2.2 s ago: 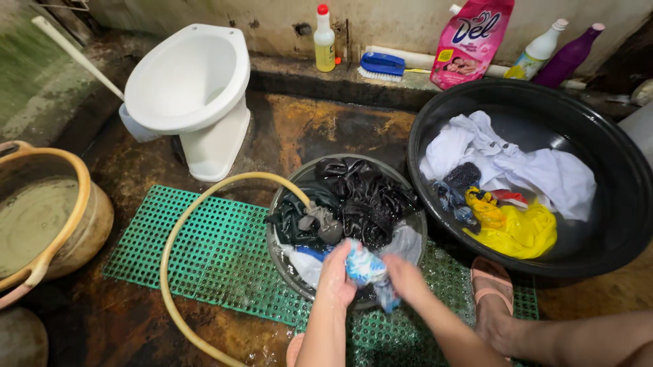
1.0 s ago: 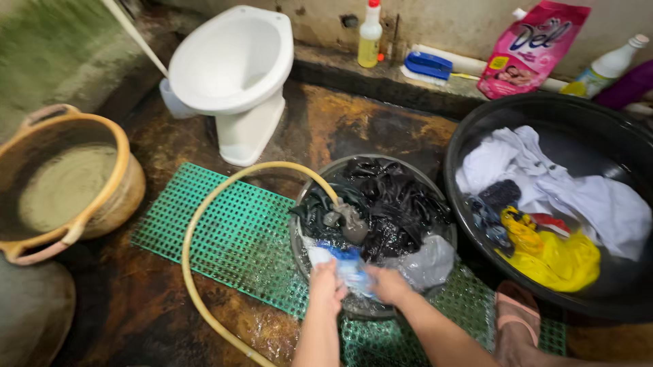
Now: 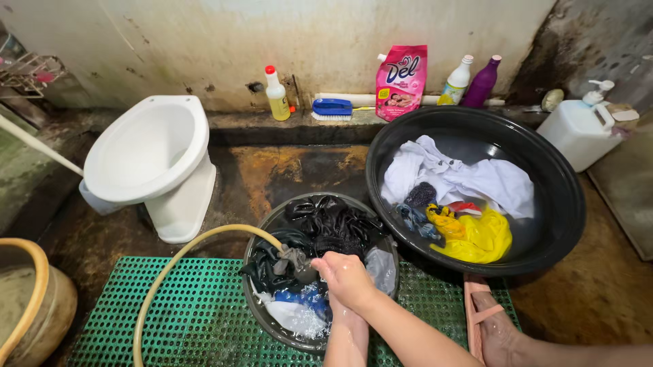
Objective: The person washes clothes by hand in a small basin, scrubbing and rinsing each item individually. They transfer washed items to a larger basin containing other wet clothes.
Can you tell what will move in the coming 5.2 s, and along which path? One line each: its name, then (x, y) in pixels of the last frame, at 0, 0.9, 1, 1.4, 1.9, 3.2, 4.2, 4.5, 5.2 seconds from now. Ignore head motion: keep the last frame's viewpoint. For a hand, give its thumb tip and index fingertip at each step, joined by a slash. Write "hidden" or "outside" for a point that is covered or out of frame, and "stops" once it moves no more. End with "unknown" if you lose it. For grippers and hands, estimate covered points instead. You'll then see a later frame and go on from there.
blue and white patterned cloth: (377, 223) (456, 144) stops
gray garment: (381, 269) (368, 275) (373, 276) (334, 286) (327, 275) (326, 285) (309, 276) (319, 283) (328, 279)
left hand: (325, 267)/(342, 262) (367, 290)/(356, 284) (360, 283)/(358, 284) (300, 265)/(302, 260) (313, 289)/(303, 283) (295, 290)/(294, 289) (254, 293)/(243, 273) (289, 297)/(289, 281) (318, 316)/(320, 300)
right hand: (314, 262)/(326, 269) (416, 210)/(419, 200) (386, 235)/(380, 238) (344, 256)/(337, 257) (352, 261)/(352, 256) (351, 260)/(351, 247) (352, 257)/(341, 234) (355, 265)/(339, 247) (354, 302)/(342, 299)

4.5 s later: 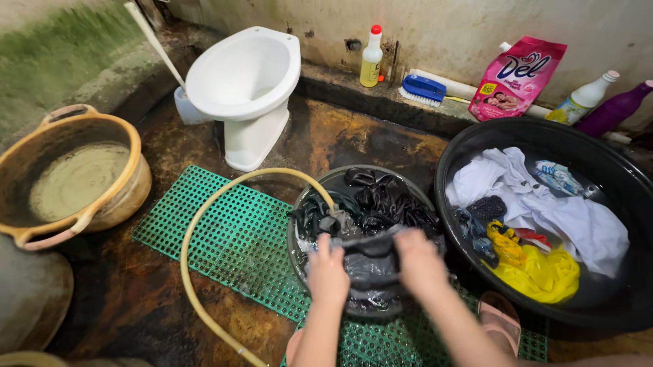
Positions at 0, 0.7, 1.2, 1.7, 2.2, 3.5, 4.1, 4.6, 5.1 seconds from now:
gray garment: (369, 262) (384, 260) (396, 259) (389, 252) hidden (384, 248) (374, 249) (382, 276) (394, 259)
left hand: (337, 263)/(341, 249) (349, 292)/(354, 278) (366, 234)/(372, 226) (344, 233)/(345, 230) (367, 283)/(361, 279) (364, 252)/(353, 227) (376, 240)/(370, 231) (363, 227)/(368, 237) (410, 261)/(401, 249)
right hand: (410, 260)/(399, 236) (386, 294)/(375, 286) (431, 221)/(422, 202) (443, 220)/(420, 208) (377, 287)/(374, 269) (421, 216)/(404, 214) (395, 229)/(383, 234) (391, 246)/(371, 254) (399, 224)/(379, 236)

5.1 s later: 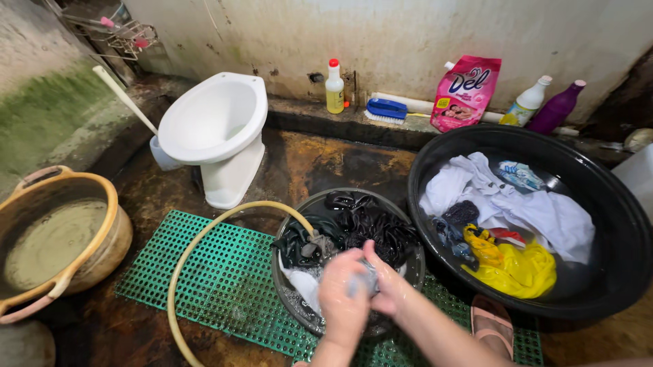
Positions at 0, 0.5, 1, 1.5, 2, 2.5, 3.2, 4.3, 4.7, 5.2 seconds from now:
gray garment: (362, 280) (371, 318) (447, 256) (432, 211) stops
royal blue garment: (312, 279) (312, 279) (312, 279) (312, 279) (312, 279) (313, 292) (334, 293) (372, 280) (346, 285) (345, 278)
left hand: (372, 281)/(362, 271) (424, 340)/(419, 329) (403, 227)/(413, 245) (364, 285)/(365, 284) (343, 324)/(336, 311) (352, 313)/(344, 311) (318, 259)/(326, 262) (343, 320)/(342, 319) (328, 253)/(325, 238) (341, 307)/(338, 278)
right hand: (364, 245)/(347, 260) (363, 324)/(343, 311) (470, 242)/(478, 229) (443, 244)/(434, 227) (384, 311)/(370, 301) (363, 314)/(351, 299) (337, 300)/(338, 285) (373, 326)/(367, 322) (372, 285)/(371, 277) (380, 277)/(383, 255)

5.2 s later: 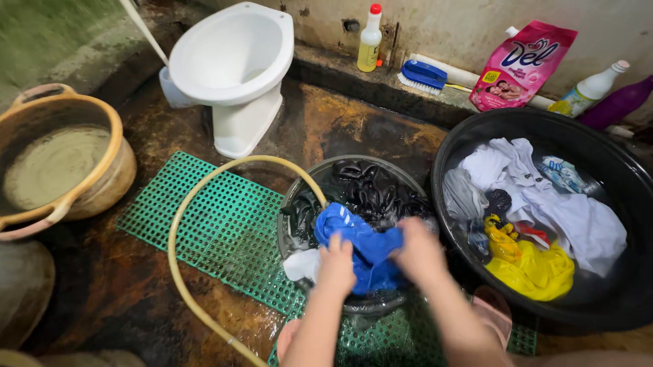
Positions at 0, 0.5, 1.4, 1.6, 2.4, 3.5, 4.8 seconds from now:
royal blue garment: (361, 248) (350, 267) (407, 237) (369, 247) (378, 242) (378, 248) (377, 240)
small white cloth: (302, 265) (302, 265) hidden hidden hidden (363, 218) hidden
left hand: (348, 273)/(349, 245) (355, 278)/(352, 268) (363, 229)/(374, 215) (364, 261)/(359, 242) (364, 264)/(354, 232) (346, 224)/(360, 223) (336, 223)/(359, 226)
right hand: (394, 250)/(400, 228) (363, 269)/(372, 260) (443, 180)/(446, 177) (390, 252)/(385, 238) (373, 231)/(377, 223) (414, 215)/(387, 224) (406, 223)/(403, 207)

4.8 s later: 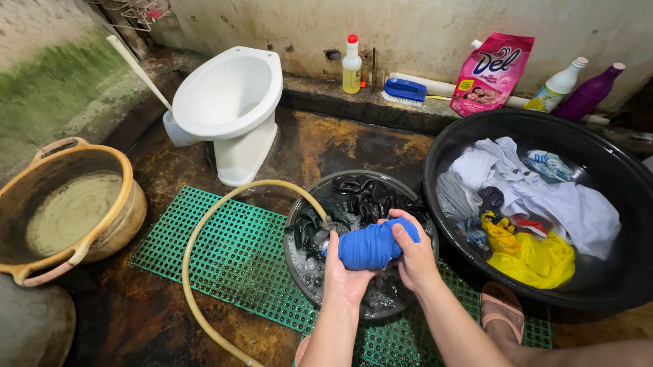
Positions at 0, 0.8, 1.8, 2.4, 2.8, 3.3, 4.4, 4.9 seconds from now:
royal blue garment: (371, 246) (390, 289) (622, 241) (566, 223) (596, 205) stops
small white cloth: hidden hidden hidden (576, 252) (584, 245) (595, 235) (610, 188) (633, 156)
bright yellow garment: (539, 260) (539, 260) (539, 260) (539, 260) (539, 260) (539, 260) (539, 260) (567, 258)
golden yellow and black cloth: (500, 234) (500, 234) (500, 234) (500, 234) hidden hidden (573, 225) (577, 211)
large white shirt: (535, 194) (535, 194) (535, 194) (535, 194) (529, 182) (514, 170) (539, 151) (539, 151)
left hand: (333, 235)/(355, 235) (436, 337)/(431, 326) (497, 262)/(490, 253) (477, 259)/(474, 246) (515, 202)/(501, 191) (506, 175)/(492, 177) (507, 287)/(516, 256) (518, 261)/(507, 246)
right hand: (396, 227)/(393, 213) (374, 301)/(362, 297) (574, 270)/(598, 264) (549, 280)/(538, 259) (534, 240)/(516, 212) (523, 196)/(529, 166) (574, 258)/(576, 244) (567, 264)/(561, 263)

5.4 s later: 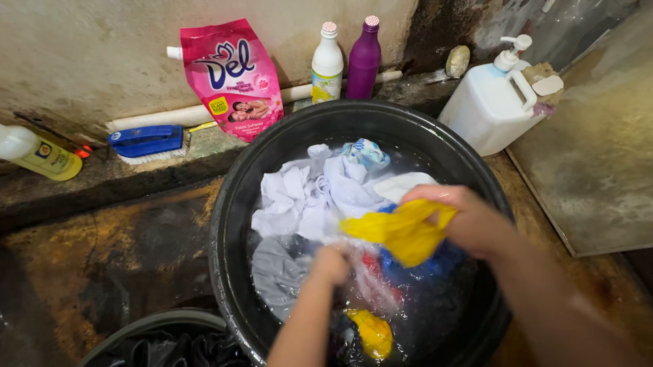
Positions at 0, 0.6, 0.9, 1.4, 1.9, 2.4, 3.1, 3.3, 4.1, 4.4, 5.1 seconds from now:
royal blue garment: (420, 260) (402, 245) (416, 255) stops
bright yellow garment: (404, 230) (325, 210) (324, 230) (324, 230) (328, 228) (333, 203) (325, 218) stops
golden yellow and black cloth: (371, 332) (371, 332) (400, 322) (372, 302) (364, 229) (383, 254) (377, 250) stops
red and white cloth: (373, 275) (341, 252) (341, 252) (341, 252) (341, 252) (341, 252) (341, 252) (341, 252) (341, 252) hidden hidden
dark blue-gray patterned cloth: (326, 317) (326, 317) (356, 310) (344, 318) (344, 318) (344, 318) (311, 286) (296, 304) (318, 293) stops
left hand: (349, 262)/(348, 258) (345, 252)/(326, 237) (343, 308)/(333, 300) (340, 299)/(335, 263) (348, 281)/(332, 253) (350, 218)/(335, 196) (348, 314)/(339, 294) (316, 326)/(319, 308) outside/(325, 355) outside outside
right hand: (416, 218)/(399, 212) (420, 222)/(412, 205) (392, 305)/(385, 296) (390, 291)/(376, 273) (382, 248)/(358, 238) (412, 233)/(407, 228) (397, 292)/(385, 266) (381, 325)/(352, 302) (420, 251)/(427, 233) (283, 316)/(276, 303) outside

